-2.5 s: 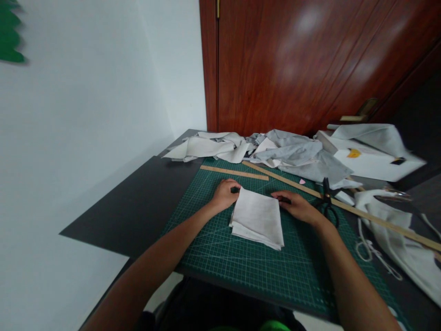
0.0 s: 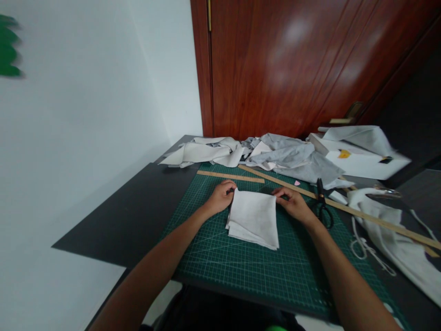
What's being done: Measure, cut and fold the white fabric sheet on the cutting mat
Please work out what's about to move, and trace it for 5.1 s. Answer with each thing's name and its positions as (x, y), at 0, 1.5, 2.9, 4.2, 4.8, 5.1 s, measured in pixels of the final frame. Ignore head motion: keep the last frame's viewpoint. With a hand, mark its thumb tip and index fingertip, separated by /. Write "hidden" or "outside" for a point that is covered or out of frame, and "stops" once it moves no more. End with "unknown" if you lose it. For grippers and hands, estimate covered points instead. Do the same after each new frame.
folded white fabric sheet: (254, 218) (252, 212) (254, 211) (245, 202) stops
left hand: (231, 194)/(236, 193) (234, 191)/(237, 189) (240, 188)/(238, 191) (224, 188)/(229, 190) (224, 191)/(230, 191) (233, 197)/(237, 194)
right hand: (272, 197)/(275, 200) (272, 193)/(271, 194) (267, 187)/(264, 196) (248, 223)/(240, 219) (240, 221)/(238, 222) (241, 216)/(238, 219)

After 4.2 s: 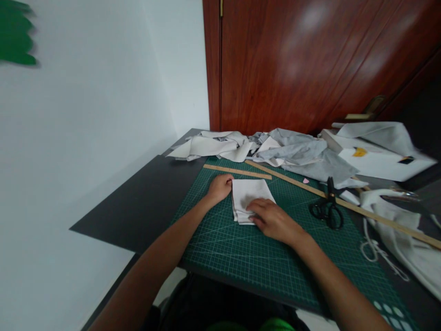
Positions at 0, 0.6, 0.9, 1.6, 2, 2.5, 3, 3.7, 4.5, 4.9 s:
left hand: (229, 182)/(235, 185) (230, 185)/(236, 185) (238, 191)/(243, 189) (253, 198)/(251, 192) (252, 196)/(251, 196) (244, 179)/(238, 179) (244, 180)/(236, 179) (248, 181)/(244, 168) (256, 196)/(253, 190) (257, 194)/(253, 188)
right hand: (253, 217)/(245, 213) (245, 215)/(243, 217) (246, 210)/(243, 214) (256, 196)/(254, 201) (257, 194)/(255, 198) (279, 198)/(272, 186) (272, 192)/(268, 191) (274, 187)/(273, 181) (258, 200)/(260, 201) (261, 199)/(259, 199)

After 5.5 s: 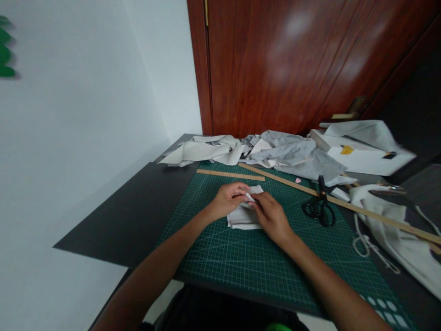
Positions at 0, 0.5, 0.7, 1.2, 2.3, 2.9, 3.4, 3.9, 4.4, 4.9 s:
folded white fabric sheet: (245, 211) (243, 209) (243, 208) (244, 207) (241, 208) (248, 201) (243, 203) (243, 207) (247, 205) (248, 208)
left hand: (251, 200)/(250, 191) (224, 193)/(222, 189) (227, 200)/(227, 191) (230, 194)/(234, 190) (235, 190)/(233, 195) (238, 194)/(235, 196) (234, 201)/(236, 195) (236, 195)/(232, 188) (237, 200)/(232, 193) (239, 195)/(235, 197)
right hand: (251, 204)/(247, 199) (252, 205)/(250, 205) (257, 205)/(253, 204) (253, 214)/(239, 211) (246, 208)/(245, 209) (234, 217)/(233, 218) (242, 208)/(241, 206) (249, 203)/(248, 201) (259, 199)/(257, 195) (259, 199)/(259, 196)

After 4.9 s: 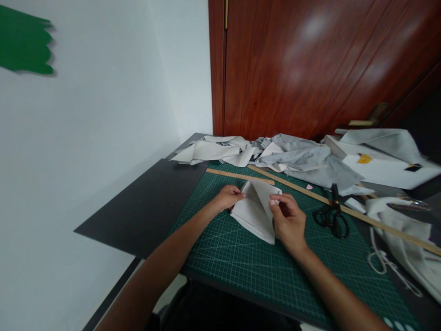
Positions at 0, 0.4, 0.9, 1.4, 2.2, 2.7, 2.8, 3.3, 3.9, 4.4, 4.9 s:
left hand: (247, 196)/(243, 198) (246, 199)/(243, 203) (245, 198)/(244, 200) (241, 191)/(241, 193) (235, 193)/(239, 182) (234, 190)/(239, 192) (233, 189)/(237, 191) (232, 189)/(237, 189) (237, 195)/(245, 194) (241, 220)/(254, 211) (258, 217)/(253, 214)
right hand: (270, 202)/(269, 199) (271, 202)/(269, 200) (269, 204)/(266, 202) (264, 207)/(260, 205) (242, 227)/(234, 221) (253, 219)/(245, 218) (257, 219)/(248, 219) (252, 218)/(246, 218) (252, 225)/(251, 226) (256, 215)/(258, 220) (259, 214)/(258, 219)

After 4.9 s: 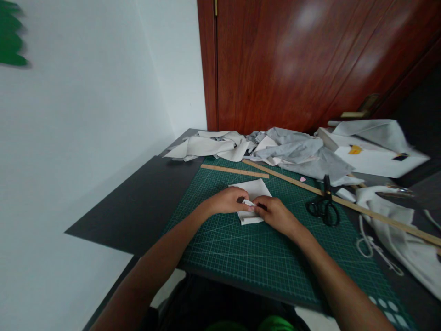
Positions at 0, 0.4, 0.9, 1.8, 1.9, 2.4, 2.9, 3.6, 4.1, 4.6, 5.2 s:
folded white fabric sheet: (252, 196) (254, 197) (257, 200) (258, 199) (259, 199) (260, 200) (255, 196) (256, 193) (258, 194) (257, 193) (255, 190)
left hand: (253, 210)/(248, 207) (251, 215)/(249, 213) (252, 226)/(250, 223) (252, 224)/(250, 227) (254, 226)/(249, 228) (252, 228)/(253, 228) (253, 229)/(254, 227) (250, 226)/(256, 221) (253, 216)/(256, 218) (246, 224)/(252, 213) (258, 199)/(250, 202)
right hand: (253, 207)/(253, 213) (261, 215)/(257, 207) (279, 208)/(274, 211) (272, 197)/(279, 205) (273, 201)/(280, 206) (276, 205)/(286, 209) (254, 204)/(257, 190) (256, 207)/(253, 211) (260, 228)/(256, 224) (253, 214)/(248, 217) (258, 198)/(259, 202)

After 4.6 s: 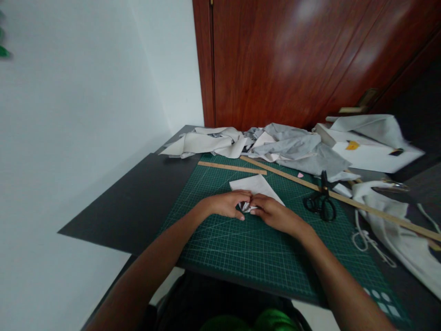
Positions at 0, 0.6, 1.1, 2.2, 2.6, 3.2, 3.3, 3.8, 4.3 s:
left hand: (244, 221)/(250, 210) (256, 196)/(248, 199) (258, 195)/(255, 198) (258, 199)/(258, 200) (257, 191)/(254, 197) (258, 194)/(255, 195) (257, 193)/(255, 195) (257, 191)/(255, 193) (255, 189)/(254, 181)
right hand: (251, 211)/(246, 214) (256, 195)/(257, 199) (259, 193)/(260, 190) (261, 197)/(257, 200) (260, 193)/(259, 196) (259, 193)/(257, 189) (257, 193)/(256, 191) (254, 195)/(252, 193) (255, 197)/(249, 199)

